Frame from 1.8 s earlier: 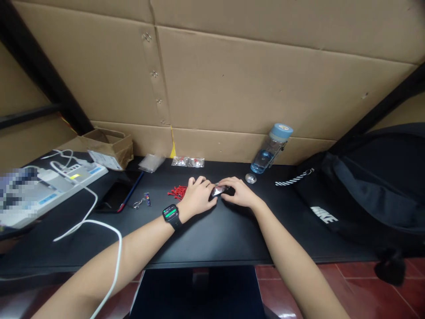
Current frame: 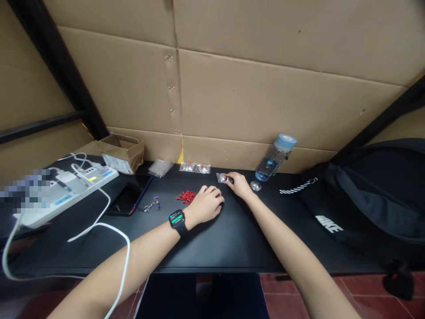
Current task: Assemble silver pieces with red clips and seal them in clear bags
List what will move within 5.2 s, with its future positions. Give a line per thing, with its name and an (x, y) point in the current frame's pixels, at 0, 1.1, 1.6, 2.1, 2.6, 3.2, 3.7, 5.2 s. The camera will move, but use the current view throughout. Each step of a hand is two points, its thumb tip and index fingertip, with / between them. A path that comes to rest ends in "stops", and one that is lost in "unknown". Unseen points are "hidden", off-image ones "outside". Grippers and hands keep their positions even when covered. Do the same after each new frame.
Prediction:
round silver piece: (256, 185) (256, 185) (255, 185) (255, 186) (244, 184) (226, 188) (224, 189) (220, 190)
small red clip: hidden hidden hidden (195, 195) (215, 199) (222, 190) (222, 191) (218, 191)
left hand: (222, 206)/(223, 204) (191, 194)/(195, 194) (192, 197)/(193, 197) (197, 194)/(193, 193) (214, 196)/(214, 199) (220, 189)/(221, 190) (221, 192)/(220, 190) (216, 190)/(216, 193)
right hand: (226, 182)/(224, 177) (255, 189)/(252, 180) (255, 189)/(253, 181) (256, 190)/(253, 182) (241, 191)/(240, 178) (227, 199)/(225, 182) (226, 200)/(224, 183) (219, 201)/(221, 189)

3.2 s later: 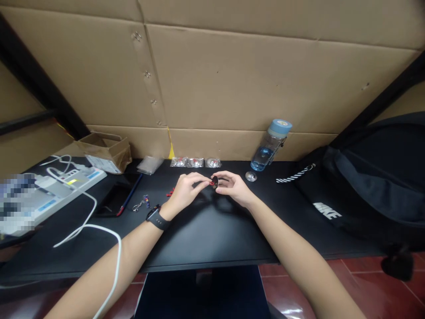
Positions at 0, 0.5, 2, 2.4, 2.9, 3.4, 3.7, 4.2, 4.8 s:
small red clip: (211, 183) (212, 185) (207, 185) (208, 185) (212, 188) (220, 186) stops
left hand: (209, 182)/(211, 184) (211, 185)/(211, 184) (206, 184)/(207, 187) (208, 183)/(207, 186) (214, 192)/(215, 191) (197, 182)/(199, 181) (183, 185)/(185, 185) (188, 198)/(186, 196) (188, 187)/(186, 188)
right hand: (217, 192)/(215, 175) (216, 193)/(214, 176) (208, 195)/(211, 182) (213, 185)/(211, 185) (216, 185)/(213, 186) (222, 184)/(222, 186) (228, 180)/(226, 180) (251, 180)/(249, 173) (251, 181)/(248, 173)

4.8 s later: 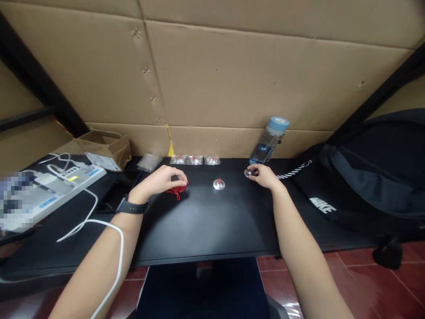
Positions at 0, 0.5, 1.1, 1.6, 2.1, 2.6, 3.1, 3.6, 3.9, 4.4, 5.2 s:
round silver piece: (249, 173) (239, 169) (209, 178) (207, 179) (207, 180) (208, 179) (210, 181) (212, 183) (209, 185) (208, 188) (206, 180)
small red clip: (185, 184) (196, 180) (210, 181) (208, 182) (205, 182) (207, 181) (205, 182) (210, 183) (212, 183) (209, 184) (204, 178)
left hand: (188, 183)/(186, 184) (196, 180)/(192, 179) (210, 181)/(210, 181) (208, 180)/(208, 181) (206, 181)/(207, 184) (206, 180)/(208, 182) (208, 181)/(208, 183) (212, 189)/(214, 180) (211, 186)/(213, 184) (209, 185)/(207, 187) (205, 179)/(206, 180)
right hand: (250, 177)/(247, 170) (235, 174)/(235, 163) (213, 190)/(211, 173) (211, 191)/(211, 173) (208, 191)/(212, 179) (208, 189)/(212, 180) (212, 182)/(211, 183) (215, 182)/(215, 184) (217, 180)/(216, 181) (218, 183)/(216, 178) (221, 177)/(220, 178)

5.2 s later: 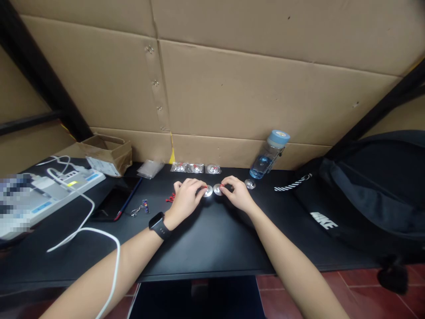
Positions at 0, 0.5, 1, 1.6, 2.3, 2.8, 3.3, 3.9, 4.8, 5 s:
round silver piece: (218, 189) (213, 188) (211, 187) (209, 195) (208, 194) (211, 192) (217, 188) (233, 182) (229, 197) (229, 196)
round silver piece: (208, 191) (209, 187) (208, 187) (207, 195) (207, 196) (210, 194) (217, 190) (232, 184) (229, 198) (228, 197)
small red clip: (205, 188) (201, 184) (201, 185) (201, 189) (201, 193) (204, 190) (209, 186) (224, 182) (224, 194) (225, 193)
small clear plastic bag: hidden hidden hidden hidden hidden (151, 167) (145, 155) (214, 195) (210, 187) (210, 188)
left hand: (206, 188)/(207, 190) (205, 186)/(206, 187) (207, 187)/(206, 188) (204, 193)/(203, 195) (189, 178)/(189, 178) (145, 166)/(143, 162) (135, 155)/(136, 149) (205, 199)/(213, 203) (212, 209)/(220, 202) (212, 211)/(220, 201)
right hand: (221, 187)/(221, 188) (216, 185)/(216, 186) (212, 190)/(213, 189) (210, 197)/(206, 191) (204, 203)/(203, 190) (207, 200)/(207, 187) (212, 194)/(212, 182) (227, 190)/(228, 178) (224, 203)/(224, 199) (224, 203)/(225, 200)

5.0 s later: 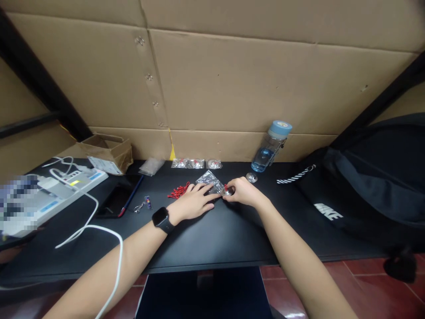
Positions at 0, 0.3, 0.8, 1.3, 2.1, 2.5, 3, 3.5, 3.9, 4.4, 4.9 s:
round silver piece: (230, 190) (228, 189) (222, 189) (214, 190) (213, 186) stops
round silver piece: (230, 191) (228, 191) (222, 191) (214, 191) (213, 186) stops
small red clip: (226, 187) (224, 187) (219, 186) (215, 186) hidden hidden hidden (212, 185) (213, 189) (212, 189) (212, 185)
left hand: (214, 205)/(221, 196) (212, 206)/(220, 196) (211, 209)/(220, 198) (212, 209)/(219, 197) (210, 207)/(215, 200) (212, 210)/(218, 204) (205, 201)/(216, 198) (208, 195)/(206, 193) (203, 186)/(202, 193) (202, 189)/(211, 187) (208, 185)/(207, 188)
right hand: (226, 197)/(226, 195) (224, 197)/(224, 193) (219, 196)/(221, 191) (221, 194)/(217, 193) (216, 192)/(224, 193) (214, 187)/(222, 189) (216, 190)/(223, 191) (218, 194)/(218, 192) (219, 185)/(221, 193) (221, 190)/(215, 188) (219, 187)/(218, 190)

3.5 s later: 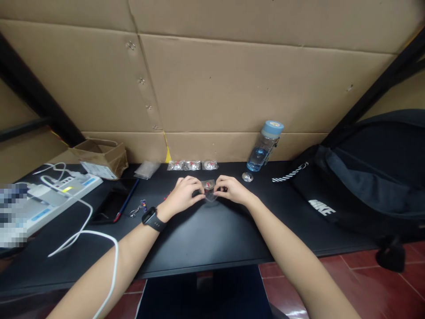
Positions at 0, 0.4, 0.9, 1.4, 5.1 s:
round silver piece: (209, 186) (209, 188) (209, 189) (208, 186) (225, 165)
round silver piece: (209, 187) (209, 189) (209, 190) (208, 187) (225, 165)
small clear plastic bag: (209, 190) (208, 188) (209, 189) (208, 186) (225, 165)
left hand: (204, 196)/(203, 194) (199, 188)/(199, 194) (198, 190)/(207, 187) (204, 186)/(203, 189) unknown
right hand: (214, 194)/(214, 193) (215, 185)/(217, 193) (217, 191)/(211, 188) (215, 188)/(214, 190) (247, 172)/(244, 168)

